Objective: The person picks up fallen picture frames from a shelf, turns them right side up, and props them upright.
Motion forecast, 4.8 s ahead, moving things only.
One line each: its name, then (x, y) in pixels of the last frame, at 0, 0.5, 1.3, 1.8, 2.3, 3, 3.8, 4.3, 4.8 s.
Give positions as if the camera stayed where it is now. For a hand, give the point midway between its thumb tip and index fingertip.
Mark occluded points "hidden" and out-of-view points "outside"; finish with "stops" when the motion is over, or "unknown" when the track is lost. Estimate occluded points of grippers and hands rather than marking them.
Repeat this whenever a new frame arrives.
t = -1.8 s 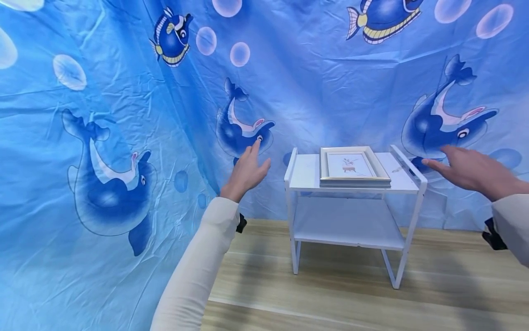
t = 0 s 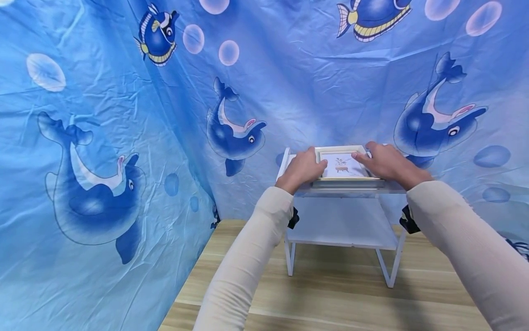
cream picture frame with plant print: (345, 165) (343, 165) (344, 165) (344, 164) (344, 160) (346, 150) stops
left hand: (318, 155) (315, 158) (315, 159) (315, 158) (314, 150) (316, 142) stops
right hand: (358, 149) (358, 152) (363, 156) (364, 154) (365, 149) (370, 140) stops

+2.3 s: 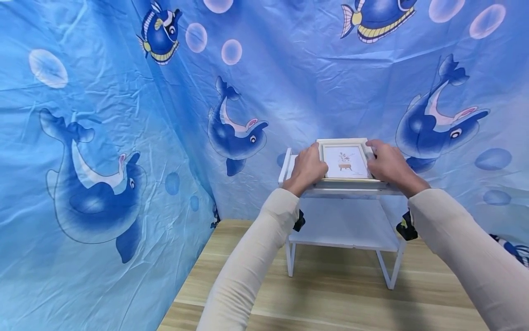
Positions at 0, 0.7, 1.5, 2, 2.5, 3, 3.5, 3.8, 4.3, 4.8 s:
cream picture frame with plant print: (345, 161) (348, 152) (348, 149) (350, 149) (350, 148) (349, 145) (349, 142) (350, 140) stops
left hand: (316, 151) (318, 143) (317, 142) (317, 142) (319, 143) (316, 138) (316, 136) stops
right hand: (367, 150) (372, 142) (375, 139) (371, 142) (373, 139) (374, 134) (377, 131) (378, 129) stops

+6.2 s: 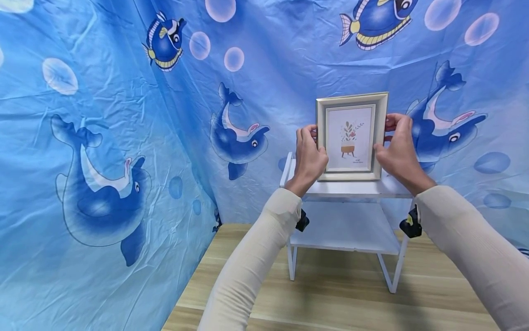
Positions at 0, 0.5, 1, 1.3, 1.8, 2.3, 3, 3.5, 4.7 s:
left hand: (316, 137) (316, 136) (316, 137) (316, 138) (315, 138) (315, 137) (315, 137) (314, 137) (314, 151)
right hand: (380, 129) (379, 130) (379, 129) (380, 130) (381, 121) (346, 100) (314, 105) (316, 107) (318, 108)

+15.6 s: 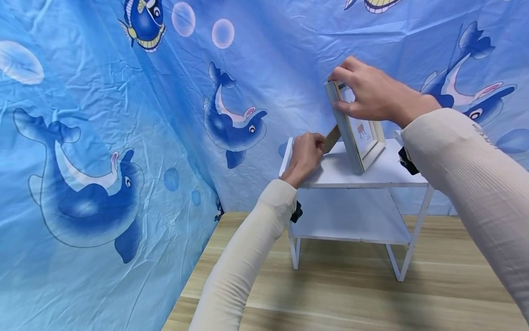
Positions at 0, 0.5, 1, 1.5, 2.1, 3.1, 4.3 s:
left hand: (321, 143) (321, 143) (321, 144) (321, 138) (321, 83) (334, 83) (341, 85)
right hand: (328, 91) (326, 92) (325, 93) (326, 93) (329, 84) (382, 99) (377, 135)

